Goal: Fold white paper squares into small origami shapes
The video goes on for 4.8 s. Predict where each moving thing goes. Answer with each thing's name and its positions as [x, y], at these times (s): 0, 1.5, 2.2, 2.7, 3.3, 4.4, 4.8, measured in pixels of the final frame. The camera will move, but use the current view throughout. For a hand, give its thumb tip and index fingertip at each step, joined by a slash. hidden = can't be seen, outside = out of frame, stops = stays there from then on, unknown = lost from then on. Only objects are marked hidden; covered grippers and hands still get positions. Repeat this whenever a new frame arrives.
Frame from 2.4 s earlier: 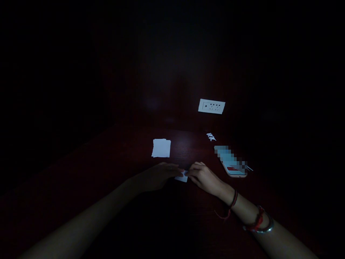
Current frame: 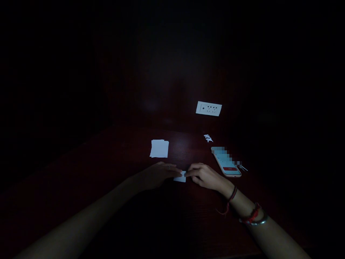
left hand: [165, 176]/[182, 176] [170, 178]/[185, 179] [171, 182]/[186, 180] [168, 182]/[187, 179] [171, 185]/[187, 180] [170, 183]/[189, 179] [170, 182]/[188, 179]
right hand: [193, 177]/[184, 177] [190, 177]/[185, 176] [190, 175]/[188, 175] [190, 172]/[190, 174] [191, 175]/[189, 178] [191, 172]/[191, 175] [190, 172]/[190, 174]

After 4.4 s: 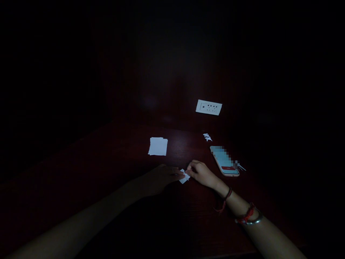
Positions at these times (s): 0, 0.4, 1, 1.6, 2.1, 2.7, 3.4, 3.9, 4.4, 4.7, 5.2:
right hand: [188, 170]/[188, 173] [188, 170]/[187, 173] [189, 168]/[187, 170] [190, 176]/[181, 177] [194, 175]/[187, 176] [192, 177]/[183, 177] [190, 177]/[183, 173] [188, 178]/[184, 175] [187, 174]/[185, 175] [188, 173]/[188, 176] [189, 173]/[188, 176]

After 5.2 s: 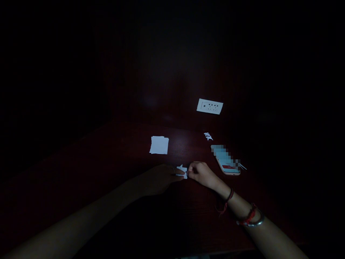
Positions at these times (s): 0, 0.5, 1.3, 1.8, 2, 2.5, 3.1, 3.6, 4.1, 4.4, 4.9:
left hand: [170, 181]/[186, 179] [172, 181]/[187, 178] [168, 179]/[185, 178] [168, 179]/[184, 177] [168, 180]/[183, 178] [169, 179]/[186, 177] [167, 180]/[184, 176] [171, 180]/[184, 176] [171, 179]/[185, 174] stops
right hand: [190, 173]/[189, 175] [189, 172]/[189, 174] [190, 176]/[183, 176] [191, 177]/[186, 178] [193, 178]/[188, 179] [190, 178]/[182, 176] [191, 174]/[186, 176] [188, 174]/[185, 173] [188, 172]/[186, 172] [189, 173]/[184, 174] [188, 175]/[187, 176]

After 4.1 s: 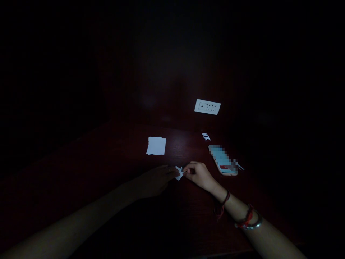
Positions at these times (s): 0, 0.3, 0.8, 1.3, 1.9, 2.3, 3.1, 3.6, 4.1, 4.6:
left hand: [168, 181]/[182, 175] [165, 181]/[181, 175] [165, 180]/[181, 173] [166, 180]/[181, 176] [164, 180]/[180, 176] [169, 176]/[181, 169] [173, 176]/[174, 170] [174, 173]/[175, 170] [168, 178]/[177, 179] [165, 180]/[178, 179]
right hand: [186, 173]/[183, 174] [186, 175]/[181, 175] [185, 176]/[184, 178] [187, 177]/[178, 175] [189, 176]/[183, 178] [188, 176]/[180, 175] [182, 178]/[180, 170] [184, 172]/[180, 162] [190, 179]/[180, 182] [188, 182]/[181, 183]

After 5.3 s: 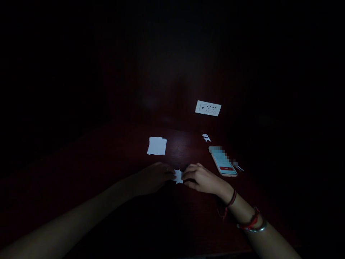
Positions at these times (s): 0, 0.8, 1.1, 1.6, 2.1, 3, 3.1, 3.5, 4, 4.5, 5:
left hand: [168, 180]/[178, 179] [169, 182]/[183, 180] [167, 182]/[182, 182] [166, 183]/[182, 182] [165, 183]/[182, 182] [170, 184]/[186, 184] [169, 183]/[186, 184] [170, 181]/[184, 183] stops

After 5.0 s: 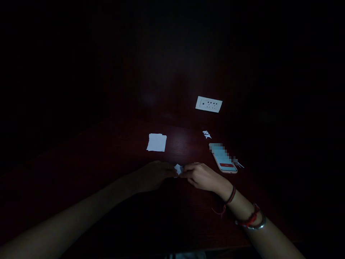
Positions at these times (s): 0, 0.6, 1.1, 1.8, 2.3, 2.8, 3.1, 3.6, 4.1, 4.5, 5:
left hand: [168, 178]/[182, 177] [168, 178]/[182, 178] [162, 174]/[177, 177] [168, 177]/[182, 176] [167, 177]/[180, 177] [166, 177]/[180, 174] [161, 178]/[179, 177] [167, 178]/[181, 173] [174, 177]/[180, 175] [178, 175]/[179, 174] [177, 174]/[177, 175]
right hand: [188, 178]/[180, 179] [190, 177]/[179, 177] [192, 173]/[180, 174] [189, 177]/[177, 178] [190, 177]/[180, 181] [191, 175]/[181, 177] [190, 175]/[183, 172] stops

